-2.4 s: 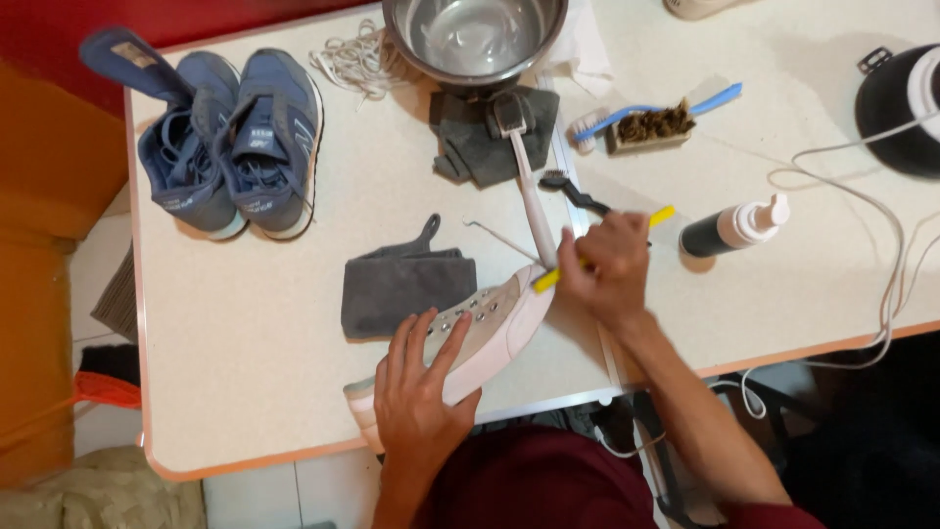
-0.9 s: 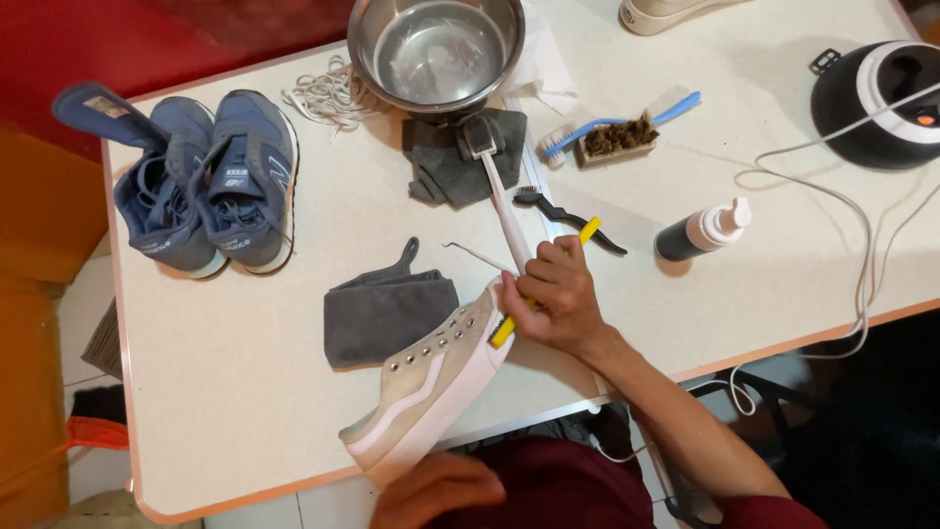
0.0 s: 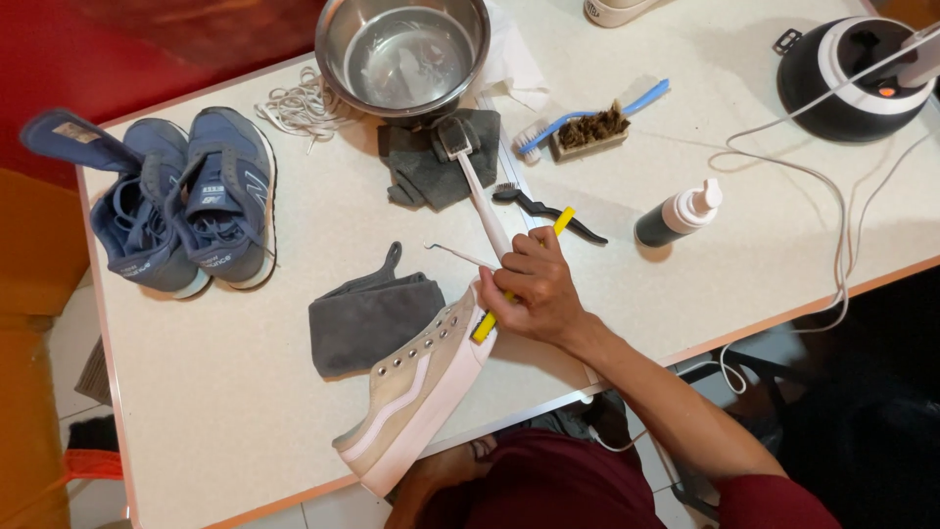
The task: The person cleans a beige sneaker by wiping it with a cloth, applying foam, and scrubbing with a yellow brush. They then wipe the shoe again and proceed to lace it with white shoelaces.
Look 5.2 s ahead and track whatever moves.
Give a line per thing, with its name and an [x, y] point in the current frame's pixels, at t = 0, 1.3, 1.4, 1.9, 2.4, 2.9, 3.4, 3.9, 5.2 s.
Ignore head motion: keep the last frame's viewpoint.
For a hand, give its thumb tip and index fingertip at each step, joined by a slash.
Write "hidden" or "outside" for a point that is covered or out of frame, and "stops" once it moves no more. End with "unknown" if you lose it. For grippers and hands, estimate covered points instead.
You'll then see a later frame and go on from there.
beige sneaker: [420, 388] [432, 373] [440, 367] [438, 366] [433, 369] [441, 368] [439, 368] [435, 370] [401, 411]
yellow brush: [523, 275] [522, 289] [545, 243] [533, 271] [513, 303] [560, 203] [457, 49] [476, 22] [506, 176]
left hand: [472, 434]/[487, 436] [459, 403]/[426, 341] [458, 403]/[428, 342] [456, 403]/[428, 342] [459, 404]/[427, 341] [461, 405]/[429, 344] [458, 399]/[426, 342] [456, 397]/[423, 339] [408, 447]/[373, 413]
right hand: [481, 271]/[499, 298] [483, 291]/[502, 318] [509, 235]/[538, 267] [493, 273]/[517, 303] [474, 302]/[494, 330] [503, 197]/[545, 226] [456, 66]/[430, 31] [488, 30]/[455, 16] [437, 253]/[427, 247]

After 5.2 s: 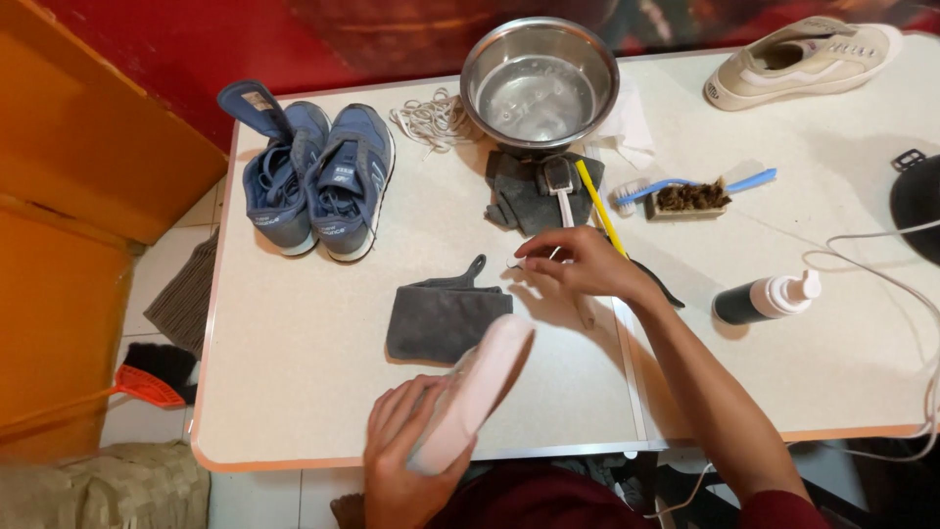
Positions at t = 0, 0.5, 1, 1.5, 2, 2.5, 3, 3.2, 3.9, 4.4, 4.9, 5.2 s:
beige sneaker: [470, 394] [410, 416] [421, 416] [362, 416] [396, 391] [407, 420] [369, 417] [320, 402] [397, 368] [401, 363] [400, 353] [400, 354]
folded grey cloth with loop: [446, 320] [493, 320] [490, 318] [474, 342] [488, 339] [476, 315] [511, 316] [521, 379] [498, 353] [484, 352] [493, 379] [491, 345]
thin metal pick: [549, 260] [550, 275] [552, 294] stops
left hand: [467, 428]/[447, 387] [404, 449]/[377, 410] [416, 443]/[411, 401] [374, 449]/[337, 422] [399, 429]/[376, 389] [411, 432]/[406, 390] [361, 445]/[358, 398] [317, 422]/[304, 386] [403, 375]/[408, 341] [416, 371]/[411, 338] [408, 358]/[398, 326] [414, 358]/[403, 326]
right hand: [527, 265]/[517, 258] [523, 317]/[534, 308] [490, 367]/[479, 373] [495, 357]/[490, 318] [523, 347]/[533, 342] [487, 370]/[488, 376] [551, 310]/[563, 307] [499, 380]/[490, 374] [474, 285]/[473, 277] [486, 303]/[470, 288] [466, 392]/[445, 382] [466, 327]/[436, 308]

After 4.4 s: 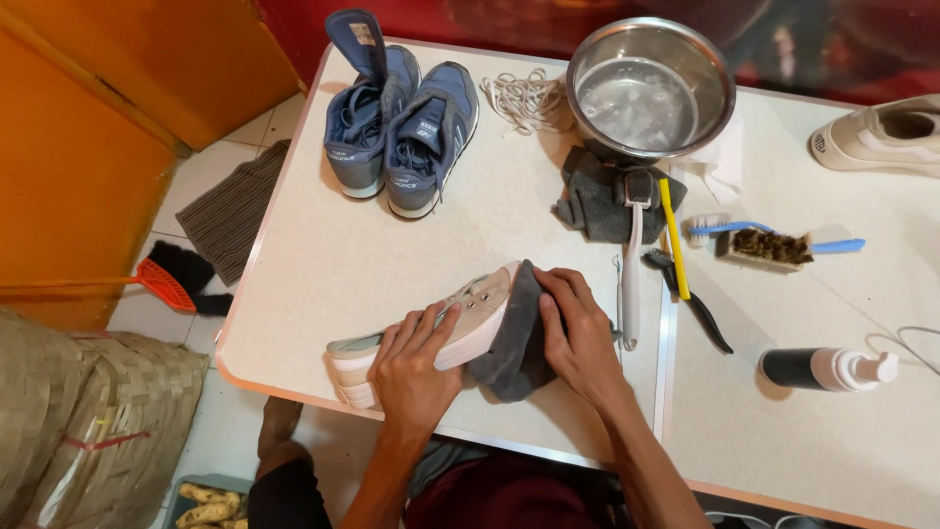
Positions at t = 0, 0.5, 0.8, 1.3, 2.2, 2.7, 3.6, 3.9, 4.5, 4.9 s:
beige sneaker: [438, 329] [438, 319] [437, 320] [441, 312] [477, 299] [542, 304] [538, 311] [530, 314] stops
folded grey cloth with loop: [517, 341] [518, 369] [526, 335] [519, 337] [495, 249] stops
black foam bottle with white pump: [824, 369] [824, 369] [824, 369] [824, 369] [824, 369] [824, 369] [778, 389] [654, 370] [576, 363] [630, 338]
left hand: [452, 340]/[458, 307] [447, 327]/[448, 292] [454, 328]/[452, 294] [451, 335]/[445, 289] [472, 361]/[443, 323] [545, 345]/[525, 301] [519, 384]/[490, 331] [506, 414]/[461, 349] [512, 409]/[454, 358] [505, 414]/[451, 360]
right hand: [549, 292]/[534, 273] [502, 375]/[484, 360] [523, 311]/[500, 284] [559, 311]/[546, 279] [578, 378]/[574, 341] [809, 394]/[938, 430] [788, 397]/[847, 346] [612, 369]/[675, 310] [552, 364]/[558, 328] [588, 335]/[623, 296]

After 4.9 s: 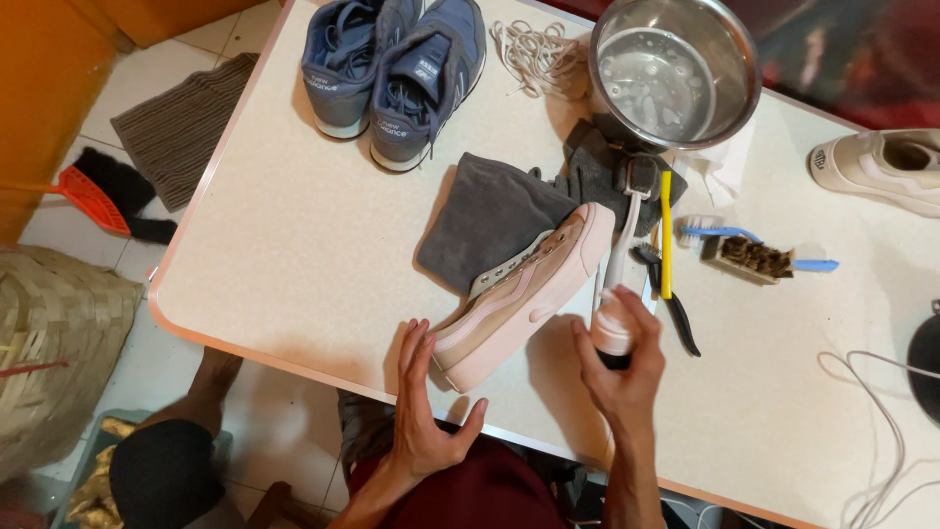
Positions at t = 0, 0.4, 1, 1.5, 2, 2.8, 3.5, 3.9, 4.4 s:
beige sneaker: [520, 294] [520, 294] [520, 294] [520, 294] [520, 294] [536, 297] [528, 296] [561, 291] [549, 293]
yellow brush: [667, 235] [667, 235] [667, 235] [634, 317] [636, 291] [603, 328] [629, 312] [643, 330] [697, 314]
black foam bottle with white pump: [614, 332] [818, 379] stops
left hand: [482, 398]/[432, 338] [362, 467]/[406, 446] [424, 523]/[446, 481] outside/[441, 484] [412, 524]/[448, 472] [510, 369]/[489, 313] [485, 347]/[481, 323] [547, 306]/[558, 281] [499, 331]/[531, 309]
right hand: [578, 327]/[623, 292] [796, 343]/[914, 384] [683, 234]/[689, 233] [633, 335]/[619, 317] [624, 303]/[606, 281] [604, 340]/[591, 313] [650, 319]/[638, 296] [648, 335]/[633, 326] [679, 306]/[681, 302]

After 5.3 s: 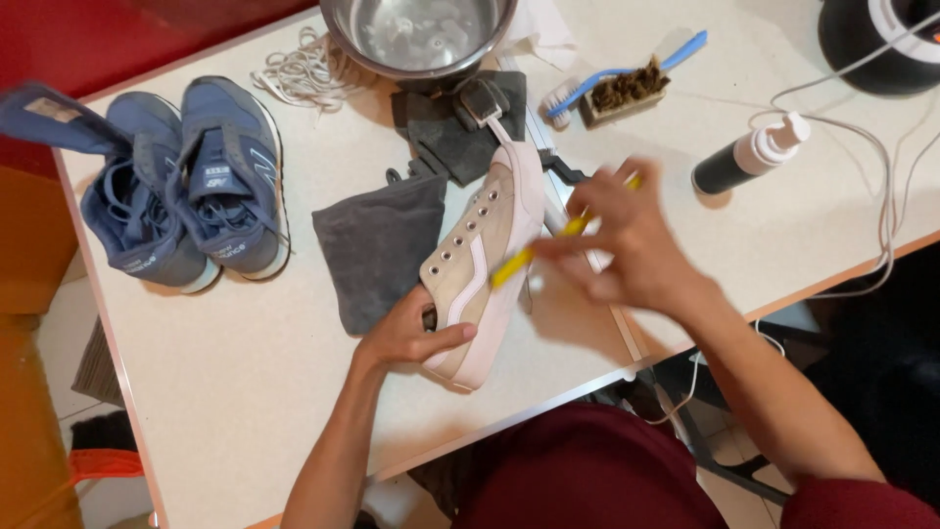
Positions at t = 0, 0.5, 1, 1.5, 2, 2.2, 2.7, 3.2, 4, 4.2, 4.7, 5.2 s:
yellow brush: [567, 232] [579, 229] [570, 192] [598, 181] [561, 248] [546, 278] [571, 254] [583, 206] [581, 202] [553, 244] [587, 206] [587, 211]
left hand: [468, 331]/[479, 280] [468, 323]/[474, 282] stops
right hand: [547, 257]/[535, 257] [562, 248]/[553, 247] [558, 200]/[553, 193] [569, 195]/[559, 188] [539, 273]/[526, 272] [523, 307]/[511, 304] [545, 279]/[536, 274] [563, 223]/[562, 219] [556, 227]/[548, 221] [530, 263]/[523, 262] [553, 212]/[539, 205] [551, 217]/[539, 210]

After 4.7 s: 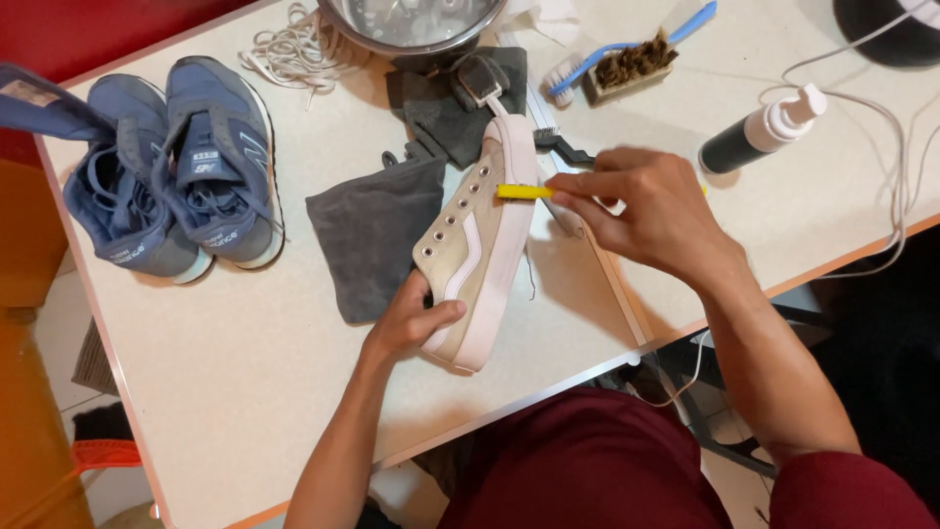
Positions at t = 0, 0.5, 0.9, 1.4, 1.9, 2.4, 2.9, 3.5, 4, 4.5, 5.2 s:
yellow brush: [595, 191] [595, 196] [555, 271] [562, 273] [579, 228] [597, 201] [588, 210] [589, 228] [592, 211] [600, 200] [560, 276]
right hand: [560, 198]/[545, 191] [558, 203]/[546, 196] [530, 287]/[511, 288] [545, 287]/[526, 286] [554, 228]/[549, 223] [571, 201]/[568, 197] [558, 209]/[557, 204] [551, 236]/[564, 236] [556, 215]/[566, 218] [570, 201]/[574, 204] [532, 290]/[533, 284]

